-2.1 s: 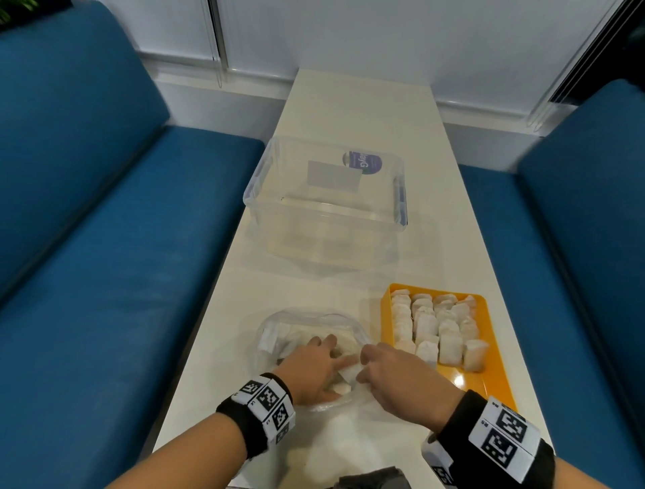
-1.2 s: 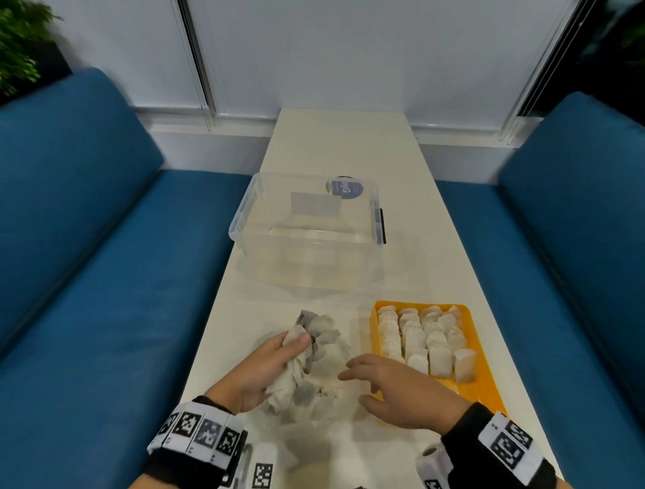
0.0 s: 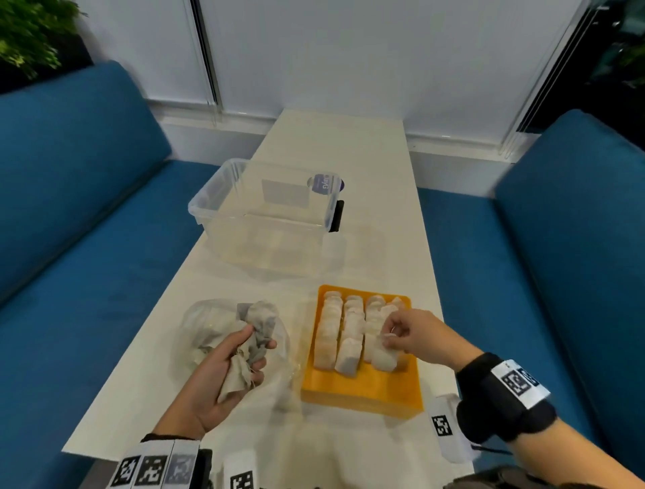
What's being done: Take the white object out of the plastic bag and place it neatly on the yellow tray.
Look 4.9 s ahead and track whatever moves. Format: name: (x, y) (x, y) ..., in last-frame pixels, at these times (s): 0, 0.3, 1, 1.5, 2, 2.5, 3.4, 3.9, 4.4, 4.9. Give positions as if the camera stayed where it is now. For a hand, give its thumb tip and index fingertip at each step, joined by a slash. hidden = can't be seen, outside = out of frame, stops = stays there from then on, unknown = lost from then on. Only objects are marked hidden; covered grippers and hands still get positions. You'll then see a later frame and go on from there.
bunch of white sachets: (246, 351) (242, 352) (254, 351) (273, 360) (271, 355) (268, 348) (210, 356) (217, 356) (226, 354) (275, 360)
white sachet: (385, 354) (374, 368) (374, 357) stops
white sachet: hidden hidden hidden (294, 323) (309, 315) (366, 295) (399, 354) (401, 368) (398, 361) (395, 365)
left hand: (253, 324)/(272, 328) (249, 327)/(268, 329) (263, 327)/(280, 334) (287, 331)/(306, 341) (291, 322)/(306, 337) (283, 318)/(305, 326) (218, 323)/(240, 323) (228, 325)/(249, 327) (238, 324)/(259, 328) (297, 334)/(314, 347)
right hand: (380, 338)/(381, 335) (367, 355)/(366, 350) (375, 336)/(370, 325) (300, 318)/(304, 311) (323, 299)/(324, 298) (375, 283)/(376, 283) (402, 346)/(402, 344) (398, 355)/(399, 354) (394, 333)/(395, 333) (319, 315)/(314, 287)

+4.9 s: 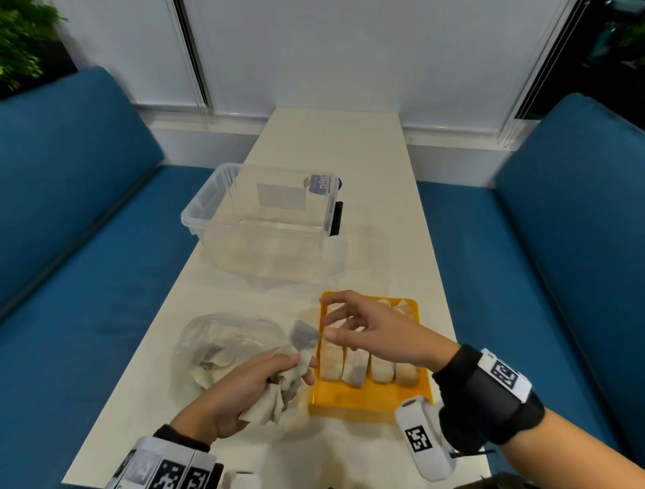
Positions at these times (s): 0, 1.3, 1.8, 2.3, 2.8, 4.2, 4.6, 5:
bunch of white sachets: (279, 381) (286, 373) (230, 364) (229, 370) (236, 372) (276, 382) (244, 393) (240, 402)
white sachet: (304, 336) (321, 360) (341, 355) (325, 371) stops
white sachet: hidden hidden hidden hidden hidden (309, 339) (354, 350) (351, 378)
left hand: (301, 353)/(319, 363) (315, 339)/(316, 351) (249, 327)/(260, 335) (246, 332)/(257, 342) (254, 334)/(265, 346) (319, 348)/(314, 342) (278, 349)/(284, 351) (272, 359)/(280, 360)
right hand: (323, 332)/(317, 300) (315, 341)/(315, 344) (340, 347)/(340, 347) (330, 361)/(334, 358) (329, 356)/(339, 350) (314, 324)/(316, 324) (357, 338)/(359, 336) (354, 368)/(355, 363)

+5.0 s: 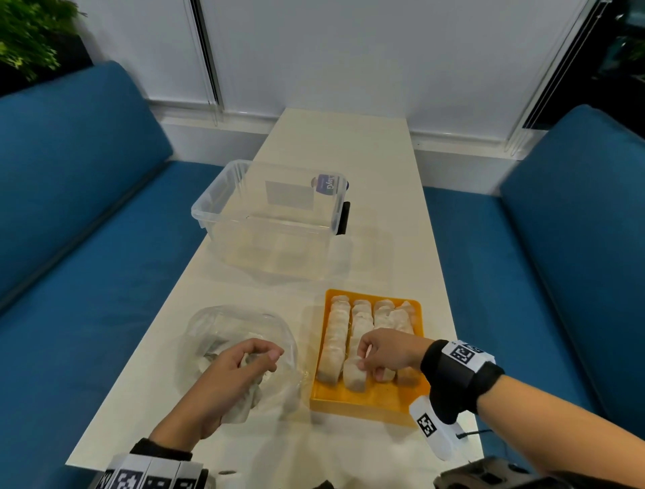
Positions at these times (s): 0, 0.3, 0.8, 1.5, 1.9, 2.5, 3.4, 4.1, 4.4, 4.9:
bunch of white sachets: (245, 391) (245, 390) (249, 386) (264, 374) (288, 346) (255, 373) (297, 372) (277, 380) (270, 385) (282, 372)
white sachet: hidden hidden hidden hidden hidden hidden (332, 350) (389, 343) (383, 378) (384, 372)
left hand: (278, 351)/(285, 352) (278, 348)/(285, 349) (282, 342)/(289, 346) (287, 328)/(307, 336) (302, 314)/(313, 332) (269, 337)/(279, 346) (334, 363)/(332, 358) (313, 346)/(317, 353) (301, 347)/(309, 351) (310, 345)/(319, 340)
right hand: (356, 365)/(358, 360) (357, 355)/(363, 351) (365, 366)/(350, 371) (352, 343)/(338, 348) (276, 382)/(291, 340) (320, 438)/(325, 446) (322, 354)/(326, 332) (388, 334)/(388, 334) (383, 366)/(381, 363) (383, 353)/(379, 338)

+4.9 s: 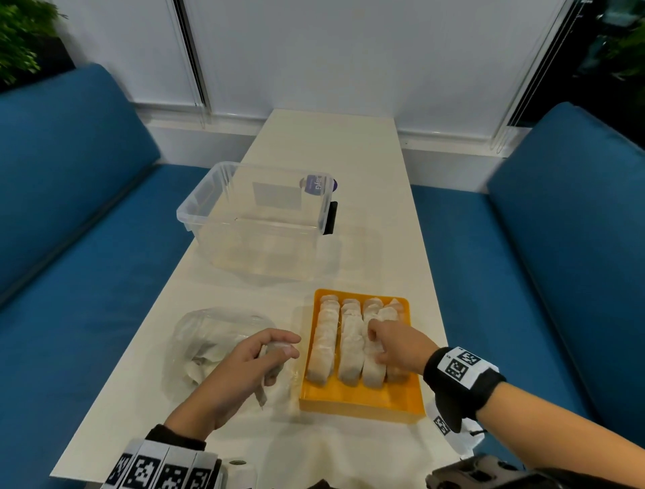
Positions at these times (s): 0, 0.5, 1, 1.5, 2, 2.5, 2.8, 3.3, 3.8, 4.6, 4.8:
bunch of white sachets: (268, 373) (277, 351) (276, 351) (299, 344) hidden hidden hidden hidden hidden hidden hidden
white sachet: hidden hidden (295, 336) (338, 330) (399, 378) stops
white sachet: hidden hidden hidden hidden hidden hidden hidden (302, 355) (311, 338) (316, 376) (317, 376)
left hand: (296, 345)/(305, 339) (287, 327)/(313, 316) (282, 311)/(309, 318) (335, 340)/(331, 339) (274, 341)/(286, 341) (269, 349)/(282, 349) (276, 351)/(286, 347) (303, 352)/(301, 305) (302, 349)/(303, 324) (218, 368)/(228, 358) (215, 368)/(227, 357)
right hand: (372, 351)/(368, 336) (289, 381)/(295, 347) (304, 329)/(303, 330) (344, 311)/(340, 310) (396, 365)/(396, 361) (394, 352)/(393, 348) (394, 345)/(389, 332) (304, 337)/(309, 331) (310, 327)/(315, 324) (311, 370)/(318, 357) (309, 363)/(316, 346)

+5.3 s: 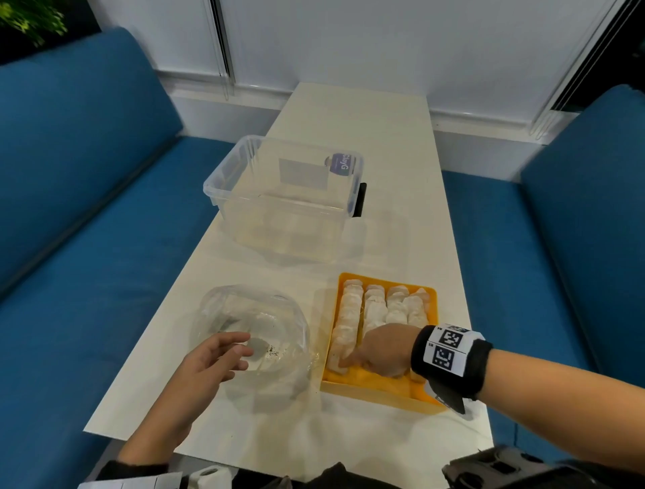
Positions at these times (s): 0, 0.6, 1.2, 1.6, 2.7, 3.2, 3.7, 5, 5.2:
clear plastic bag: (252, 335) (252, 335) (242, 338) (237, 341) (224, 343) (233, 334) (244, 327) (237, 320) (237, 320)
bunch of white sachets: hidden hidden hidden hidden hidden hidden (243, 330) (285, 346) (278, 342)
white sachet: hidden hidden hidden hidden hidden hidden hidden (309, 327) (326, 330)
left hand: (238, 347)/(251, 339) (228, 331)/(240, 328) (269, 388)/(284, 364) (243, 368)/(257, 320) (210, 348)/(229, 334) (253, 372)/(263, 340) (245, 336)/(251, 329) (306, 343)/(309, 315) (301, 337)/(299, 314)
right hand: (371, 353)/(334, 362) (310, 343)/(289, 335) (290, 378)/(277, 382) (285, 375)/(282, 385) (275, 366)/(278, 373) (279, 362)/(278, 369) (283, 353)/(279, 357) (308, 329)/(310, 328) (333, 320)/(329, 321)

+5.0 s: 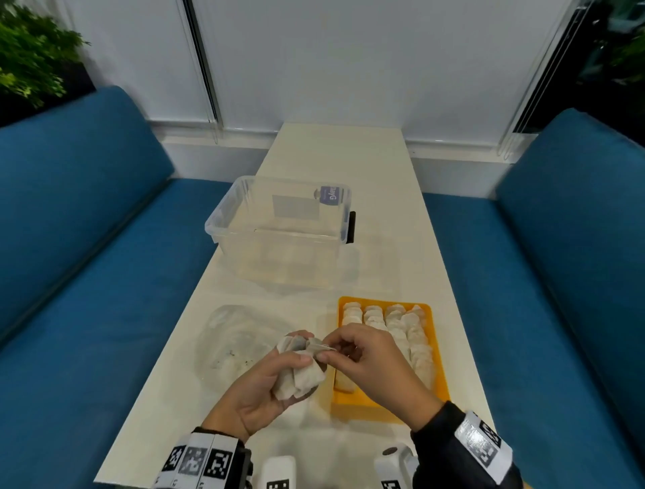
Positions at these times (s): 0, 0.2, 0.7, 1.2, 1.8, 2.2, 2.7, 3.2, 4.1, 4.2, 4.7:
bunch of white sachets: (296, 369) (290, 366) (252, 386) (269, 376) (292, 365) (318, 359) (320, 362) (304, 360) (297, 363) (298, 361) (321, 358)
white sachet: (319, 348) (334, 349) (387, 364) (377, 378) (377, 381) (377, 381) (377, 381) (377, 381) (377, 381) (377, 381) hidden
white sachet: hidden hidden hidden hidden hidden (336, 352) (354, 338) (374, 336) (401, 384) (402, 384) hidden
left hand: (317, 363)/(316, 338) (310, 359)/(306, 338) (256, 362)/(266, 349) (271, 353)/(280, 341) (300, 344)/(306, 334) (336, 340)/(339, 327) (348, 352)/(344, 339) (322, 339)/(329, 332) (307, 339)/(316, 334) (306, 333)/(317, 331) (324, 327)/(344, 330)
right hand: (316, 350)/(318, 350) (339, 340)/(336, 341) (384, 352)/(384, 349) (374, 371)/(378, 364) (371, 342)/(373, 329) (342, 373)/(327, 349) (360, 333)/(370, 311) (378, 321)/(375, 321) (399, 367)/(398, 365) (397, 365)/(398, 362) (325, 369)/(323, 346)

